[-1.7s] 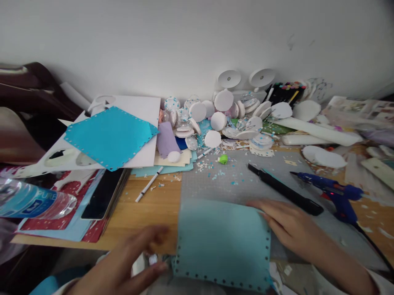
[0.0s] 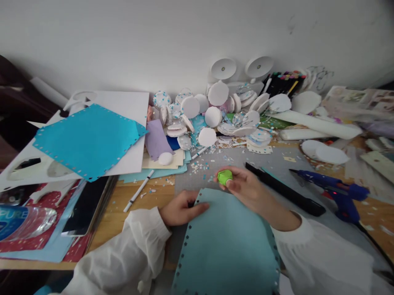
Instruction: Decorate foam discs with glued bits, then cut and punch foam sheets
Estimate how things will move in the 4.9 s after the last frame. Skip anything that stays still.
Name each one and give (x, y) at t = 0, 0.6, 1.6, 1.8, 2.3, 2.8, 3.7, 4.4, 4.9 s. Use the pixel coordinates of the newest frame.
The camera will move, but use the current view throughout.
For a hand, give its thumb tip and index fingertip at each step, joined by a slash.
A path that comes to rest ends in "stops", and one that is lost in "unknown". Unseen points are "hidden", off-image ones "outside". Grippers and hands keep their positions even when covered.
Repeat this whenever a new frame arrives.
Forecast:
light blue punched sheet: (228, 244) (227, 244) (225, 248) (224, 248) (223, 256) (222, 257) (219, 254) (216, 250) (214, 250)
small green hole punch: (225, 177) (223, 190) (216, 199) (215, 199) (210, 203) (208, 207) (210, 205) (214, 199) (211, 203)
left hand: (213, 206)/(204, 215) (210, 208)/(207, 217) (211, 206)/(208, 215) (211, 206)/(205, 215) (212, 228)/(205, 206) (217, 225)/(204, 210) (218, 227)/(204, 206) (205, 208)/(199, 209) (217, 225)/(213, 197)
right hand: (226, 185)/(217, 175) (217, 203)/(215, 187) (212, 215)/(208, 198) (210, 213)/(209, 198) (206, 217)/(207, 205) (201, 218)/(207, 208) (205, 212)/(209, 207) (206, 214)/(208, 199) (207, 211)/(209, 204)

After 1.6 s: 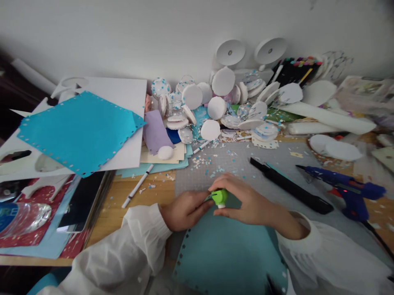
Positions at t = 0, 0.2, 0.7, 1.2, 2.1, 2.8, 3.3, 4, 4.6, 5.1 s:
light blue punched sheet: (229, 247) (229, 248) (227, 256) (226, 257) (223, 254) (220, 249) (218, 249) (214, 239) stops
small green hole punch: (220, 197) (219, 196) (214, 201) (211, 204) (213, 202) (217, 196) (214, 200) (218, 191) (218, 187) (217, 187)
left hand: (215, 204)/(211, 212) (214, 203)/(208, 212) (216, 226)/(208, 203) (221, 223)/(207, 207) (223, 226)/(207, 203) (208, 205)/(201, 206) (221, 223)/(216, 194) (203, 195)/(205, 191) (201, 190)/(203, 189) (200, 190)/(203, 188)
right hand: (215, 213)/(212, 195) (213, 211)/(212, 196) (210, 216)/(210, 202) (204, 217)/(210, 206) (208, 210)/(212, 204) (209, 212)/(211, 196) (209, 208)/(212, 201) (213, 203)/(211, 187) (216, 199)/(212, 183) (215, 196)/(210, 173)

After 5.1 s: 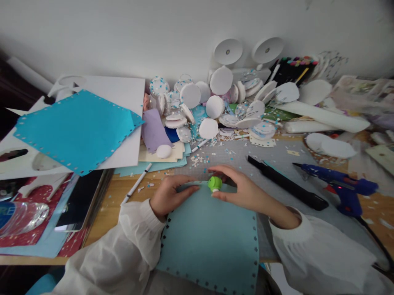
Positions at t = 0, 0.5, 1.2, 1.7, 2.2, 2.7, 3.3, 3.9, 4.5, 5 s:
light blue punched sheet: (211, 234) (210, 233) (210, 233) (210, 233) (208, 236) (208, 239) (207, 239) (209, 240) (216, 255) (211, 250)
small green hole punch: (215, 184) (215, 185) (216, 186) (216, 186) (213, 191) (211, 187) (211, 188) (212, 187) (213, 193) (212, 192)
left hand: (198, 187)/(201, 185) (199, 187)/(201, 186) (199, 187)/(201, 186) (198, 186)/(200, 185) (201, 195)/(208, 190) (202, 188)/(202, 187) (202, 188)/(203, 187) (204, 191)/(204, 184) (221, 213)/(203, 194) (201, 198)/(192, 198)
right hand: (213, 193)/(208, 170) (224, 172)/(213, 167) (213, 199)/(211, 183) (214, 197)/(211, 180) (213, 197)/(209, 187) (209, 199)/(209, 184) (209, 202)/(207, 185) (208, 195)/(208, 187) (211, 200)/(210, 193) (209, 202)/(207, 189)

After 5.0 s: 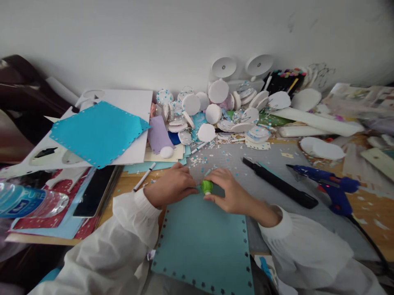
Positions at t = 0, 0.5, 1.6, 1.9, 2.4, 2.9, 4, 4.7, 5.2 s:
light blue punched sheet: (204, 238) (200, 239) (194, 235) (199, 240) (199, 240) (191, 238) (188, 238) (190, 240) (184, 237)
left hand: (197, 193)/(189, 192) (211, 207)/(199, 188) (192, 196)/(184, 193) (214, 208)/(201, 191) (198, 199)/(190, 195) (192, 197)/(184, 194) (192, 195)/(185, 195) (215, 207)/(203, 191) (192, 196)/(185, 196)
right hand: (204, 196)/(203, 184) (206, 196)/(205, 189) (206, 197)/(205, 188) (209, 198)/(208, 192) (206, 199)/(204, 187) (207, 199)/(206, 189) (206, 198)/(205, 186) (210, 197)/(208, 192) (208, 199)/(208, 187)

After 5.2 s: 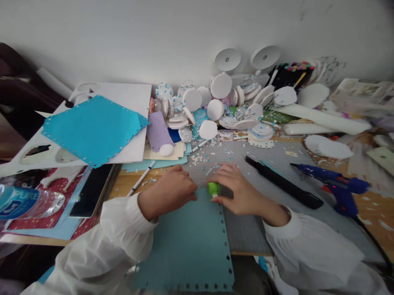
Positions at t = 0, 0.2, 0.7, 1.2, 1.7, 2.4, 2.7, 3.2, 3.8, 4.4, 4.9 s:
light blue punched sheet: (185, 239) (185, 237) (190, 241) (181, 240) (183, 244) (180, 251) (184, 267) (194, 281) (189, 287) (193, 279) (185, 240)
small green hole punch: (214, 188) (213, 191) (212, 192) (215, 191) (213, 193) (223, 169) (228, 176) (228, 173) (219, 167) (233, 168) (222, 164)
left hand: (194, 196)/(186, 196) (196, 196)/(189, 193) (217, 209)/(203, 191) (197, 200)/(188, 197) (220, 209)/(207, 192) (204, 208)/(195, 210) (209, 227)/(200, 233) (193, 247)/(196, 258) (180, 256)/(185, 266) (185, 249)/(190, 259) (197, 194)/(196, 195)
right hand: (210, 199)/(210, 187) (210, 199)/(209, 190) (211, 197)/(210, 191) (212, 200)/(211, 189) (216, 197)/(213, 194) (225, 168)/(216, 164) (221, 167)/(213, 169) (219, 173)/(215, 166) (216, 174)/(210, 164) (243, 165)/(221, 163) (218, 169)/(219, 158)

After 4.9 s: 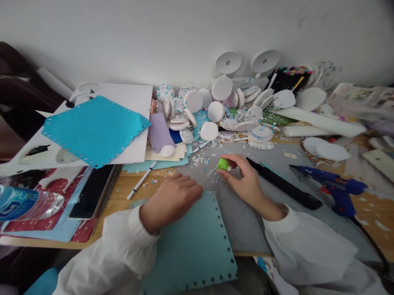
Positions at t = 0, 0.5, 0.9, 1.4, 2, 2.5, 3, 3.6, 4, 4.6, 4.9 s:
light blue punched sheet: (187, 241) (193, 232) stops
small green hole punch: (223, 165) (207, 184) (204, 184) (205, 187) stops
teal tweezers: (275, 171) (275, 171) (275, 171) (269, 166) (277, 157) (253, 185) (232, 183) (237, 182) (242, 167) (241, 162) (246, 161)
left hand: (199, 195)/(198, 196) (214, 194)/(209, 181) (210, 196)/(208, 181) (212, 199)/(211, 183) (211, 198)/(212, 182) (211, 198)/(211, 182) (210, 196)/(214, 184) (211, 197)/(215, 187) stops
right hand: (220, 170)/(221, 159) (217, 187)/(217, 173) (280, 167)/(277, 170) (274, 167)/(272, 171) (274, 156)/(271, 157) (246, 188)/(245, 186) (226, 189)/(218, 185) (232, 189)/(226, 186) (231, 171)/(228, 169) (237, 166)/(236, 163) (239, 165)/(241, 161)

